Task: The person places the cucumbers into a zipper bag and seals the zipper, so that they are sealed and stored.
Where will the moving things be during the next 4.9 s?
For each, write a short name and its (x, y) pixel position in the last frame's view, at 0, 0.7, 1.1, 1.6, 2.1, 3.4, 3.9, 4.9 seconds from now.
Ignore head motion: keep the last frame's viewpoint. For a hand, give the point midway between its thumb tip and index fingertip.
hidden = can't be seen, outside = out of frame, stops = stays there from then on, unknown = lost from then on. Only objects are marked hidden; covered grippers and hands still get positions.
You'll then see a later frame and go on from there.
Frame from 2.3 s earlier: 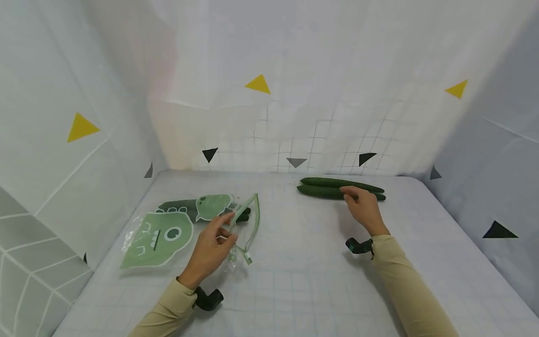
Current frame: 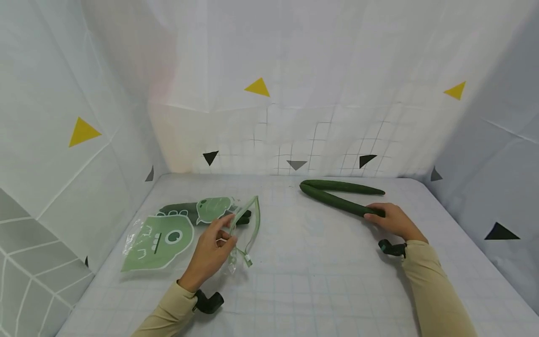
dark green cucumber: (341, 203) (345, 198) (336, 203) (324, 207) (312, 215) (281, 225) (276, 225) (253, 228)
right hand: (370, 212) (377, 207) (369, 210) (357, 212) (346, 217) (312, 223) (306, 223) (283, 227)

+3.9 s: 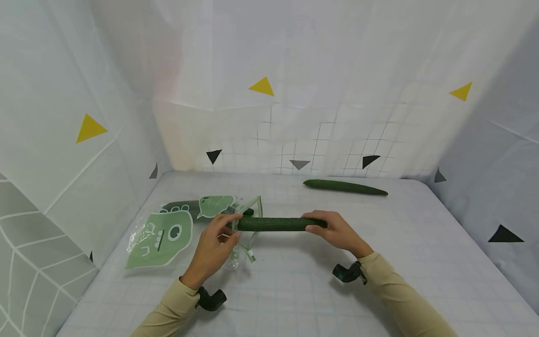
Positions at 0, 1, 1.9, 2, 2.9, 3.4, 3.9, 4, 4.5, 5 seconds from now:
dark green cucumber: (279, 225) (256, 227) (247, 229) (246, 229) (248, 230) (247, 229) (246, 229) (245, 229) stops
right hand: (308, 223) (286, 227) (269, 230) (268, 230) (291, 234) (288, 232) (283, 232) (280, 232) (270, 231) (263, 229)

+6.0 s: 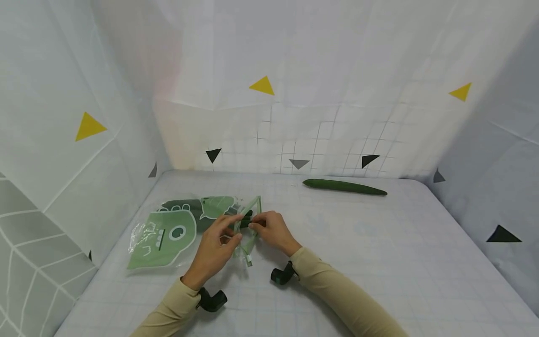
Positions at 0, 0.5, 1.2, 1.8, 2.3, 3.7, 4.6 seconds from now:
dark green cucumber: (238, 226) (236, 227) (236, 226) (202, 232) (200, 231) (202, 226) (202, 226)
right hand: (255, 225) (250, 226) (255, 222) (281, 220) (250, 232) (271, 217) (336, 191)

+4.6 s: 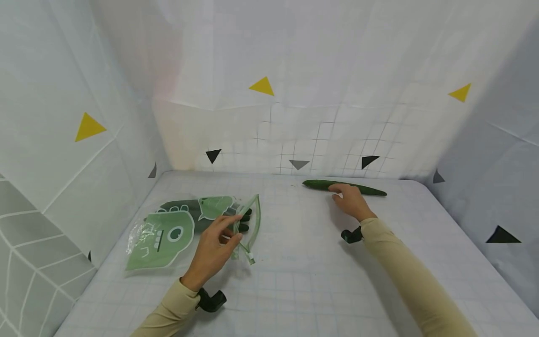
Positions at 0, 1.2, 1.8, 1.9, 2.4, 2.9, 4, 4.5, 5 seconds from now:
dark green cucumber: (344, 186) (344, 192) (341, 195) (341, 194) (339, 194) (334, 195) (315, 204) (301, 213) (282, 217)
right hand: (336, 192) (360, 192) (364, 197) (365, 197) (364, 197) (360, 198) (341, 207) (328, 215) (311, 218)

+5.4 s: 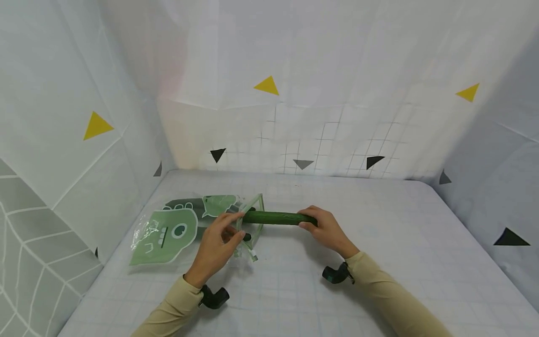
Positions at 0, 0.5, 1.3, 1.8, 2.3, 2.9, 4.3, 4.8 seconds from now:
dark green cucumber: (274, 218) (264, 220) (253, 222) (249, 225) stops
right hand: (302, 219) (294, 221) (281, 223) (270, 227) (278, 228) (287, 231) (288, 230) (284, 230)

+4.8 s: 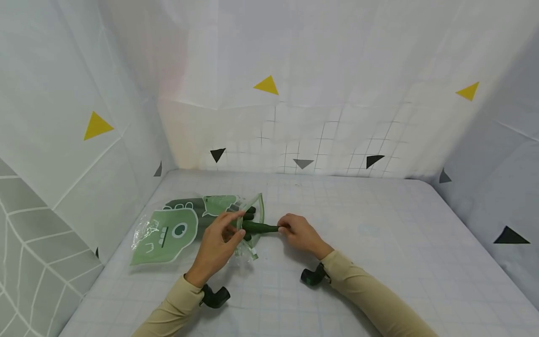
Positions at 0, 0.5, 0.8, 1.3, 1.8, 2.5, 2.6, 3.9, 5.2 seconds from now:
right hand: (284, 229) (281, 230) (280, 234) (279, 234) (275, 232) stops

